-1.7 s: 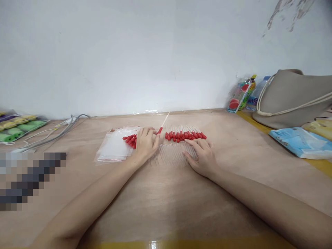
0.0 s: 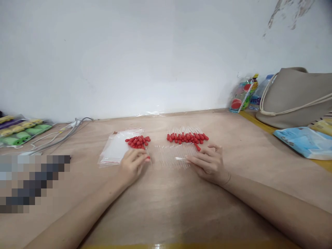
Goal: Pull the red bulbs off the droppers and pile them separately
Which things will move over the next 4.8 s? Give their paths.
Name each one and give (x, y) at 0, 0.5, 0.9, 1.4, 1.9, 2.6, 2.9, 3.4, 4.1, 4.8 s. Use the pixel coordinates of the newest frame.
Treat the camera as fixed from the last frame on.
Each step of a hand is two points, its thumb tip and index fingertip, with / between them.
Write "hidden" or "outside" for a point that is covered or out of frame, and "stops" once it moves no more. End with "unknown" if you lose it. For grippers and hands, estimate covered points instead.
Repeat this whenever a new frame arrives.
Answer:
red dropper bulb: (147, 160) (138, 154) (133, 155) stops
clear glass dropper tube: (183, 159) (186, 152) (170, 154) hidden hidden hidden hidden hidden hidden hidden
red dropper bulb: hidden hidden hidden hidden (163, 136) (159, 142) (163, 160) (167, 164) (169, 170) (160, 164)
clear glass dropper tube: hidden hidden hidden hidden hidden (166, 132) (177, 162) (177, 164) (175, 170) (176, 166)
left hand: (148, 158)/(151, 157) (142, 155)/(142, 155) (149, 157)/(151, 156) (151, 154)/(154, 155) (167, 135)/(164, 138) (157, 143)/(155, 145) (158, 162)/(156, 164) (165, 167)/(166, 162) (170, 170)/(170, 171) (154, 162)/(158, 163)
right hand: (189, 161)/(185, 160) (190, 155)/(186, 152) (175, 156)/(173, 157) (158, 164)/(165, 160) (187, 154)/(188, 154) (190, 154)/(189, 141) (182, 168)/(178, 155) (179, 164)/(177, 164) (180, 171)/(176, 170) (186, 168)/(179, 166)

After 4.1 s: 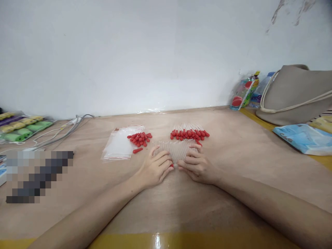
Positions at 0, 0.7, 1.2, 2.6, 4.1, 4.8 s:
red dropper bulb: (171, 165) (162, 160) (132, 143) hidden hidden hidden
clear glass dropper tube: (177, 165) (178, 162) (189, 145) hidden hidden hidden
red dropper bulb: (172, 136) (172, 136) (172, 136) (166, 131) (174, 161) (173, 161)
clear glass dropper tube: hidden hidden hidden (167, 123) (179, 162) (180, 163)
left hand: (172, 166)/(172, 167) (157, 158)/(160, 159) (136, 145)/(134, 145) (164, 134)/(162, 135) (175, 162)/(176, 160) (172, 163)/(174, 163)
right hand: (181, 167)/(178, 166) (187, 163)/(181, 161) (192, 147)/(189, 146) (183, 157)/(186, 159) (182, 162)/(182, 163) (187, 163)/(183, 163)

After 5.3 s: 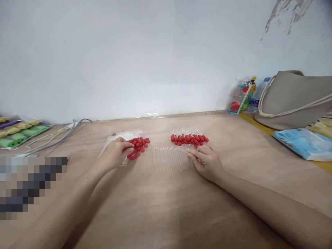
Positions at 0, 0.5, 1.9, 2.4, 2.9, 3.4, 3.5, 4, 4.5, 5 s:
red dropper bulb: hidden (173, 138) (171, 137) (168, 136) (168, 166) (170, 168) (171, 168) (170, 171) (169, 172) (130, 146)
clear glass dropper tube: hidden hidden hidden (171, 129) (178, 163) (175, 167) (175, 168) (175, 171) (176, 172) (187, 152)
left hand: (134, 147)/(135, 149) (130, 150)/(127, 150) (175, 136)/(170, 141) (166, 138)/(166, 143) (162, 169)/(164, 170) (171, 170)/(174, 163) (171, 170)/(174, 166) (171, 171)/(172, 171) (169, 172)/(169, 173) (134, 146)/(137, 146)
right hand: (191, 154)/(187, 151) (192, 151)/(189, 151) (177, 175)/(179, 158) (182, 158)/(184, 148) (181, 168)/(178, 160) (179, 166)/(178, 167) (178, 168)/(177, 167) (179, 172)/(177, 171) (185, 172)/(178, 172) (191, 154)/(186, 150)

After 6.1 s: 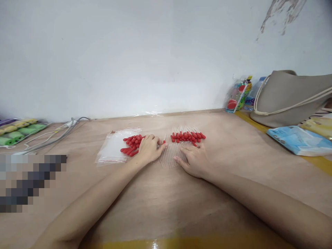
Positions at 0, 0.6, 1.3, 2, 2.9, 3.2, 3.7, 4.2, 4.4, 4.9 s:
red dropper bulb: (163, 142) (167, 163) (173, 159) (171, 165) (141, 145) (122, 142) (124, 145) hidden hidden hidden
clear glass dropper tube: (166, 135) (177, 159) (183, 159) (176, 165) (186, 144) (189, 144) hidden hidden hidden hidden
left hand: (167, 144)/(160, 145) (165, 166)/(161, 164) (167, 169)/(164, 147) (171, 165)/(171, 165) (141, 141)/(145, 140) (124, 144)/(123, 142) (126, 144)/(120, 144) (138, 137)/(135, 139) (165, 145)/(162, 144) (185, 133)/(178, 137)
right hand: (176, 157)/(181, 153) (181, 162)/(177, 153) (186, 157)/(186, 158) (178, 165)/(178, 166) (194, 148)/(189, 145) (195, 148)/(192, 147) (188, 152)/(188, 150) (184, 158)/(185, 153) (182, 160)/(184, 153) (185, 155)/(184, 155)

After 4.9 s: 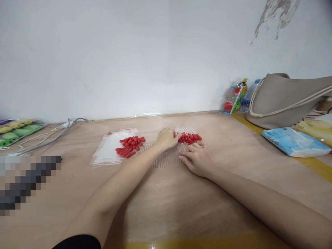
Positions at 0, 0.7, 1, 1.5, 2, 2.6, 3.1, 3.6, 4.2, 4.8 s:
red dropper bulb: (174, 136) (159, 159) (164, 161) (168, 166) (168, 170) (143, 152) (117, 142) (117, 147) stops
clear glass dropper tube: hidden (171, 153) (175, 161) (174, 166) (174, 170) (186, 146) hidden hidden hidden hidden
red dropper bulb: hidden hidden hidden hidden hidden hidden hidden (169, 140) (169, 138) (159, 157)
left hand: (182, 135)/(175, 138) (156, 162)/(155, 164) (160, 165)/(160, 167) (168, 168)/(171, 165) (168, 171)/(166, 171) (145, 153)/(147, 152) (120, 144)/(116, 141) (117, 141)/(116, 142) (172, 133)/(167, 137) (156, 158)/(152, 161)
right hand: (181, 157)/(181, 156) (180, 160)/(183, 139) (178, 164)/(175, 159) (176, 167)/(174, 165) (176, 172)/(176, 171) (191, 149)/(186, 145) (180, 156)/(182, 151) (179, 158)/(182, 152) (188, 149)/(191, 155) (184, 156)/(185, 138)

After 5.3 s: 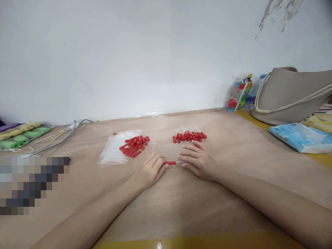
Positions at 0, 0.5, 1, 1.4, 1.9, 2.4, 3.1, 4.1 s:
red dropper bulb: (170, 163) (174, 164) (174, 166) (175, 168) (170, 169) (134, 140) (124, 145) hidden
clear glass dropper tube: (180, 163) (178, 163) (179, 166) (179, 168) (179, 169) (193, 142) hidden hidden
left hand: (165, 165)/(166, 165) (175, 166)/(176, 162) (175, 167)/(177, 165) (175, 168)/(175, 168) (168, 169)/(171, 169) (139, 139)/(141, 136) (127, 148)/(123, 147) (175, 136)/(170, 142)
right hand: (183, 164)/(179, 158) (182, 167)/(177, 161) (182, 169)/(176, 164) (185, 170)/(178, 165) (192, 168)/(182, 166) (199, 146)/(195, 144) (192, 151)/(192, 148) (200, 142)/(198, 145)

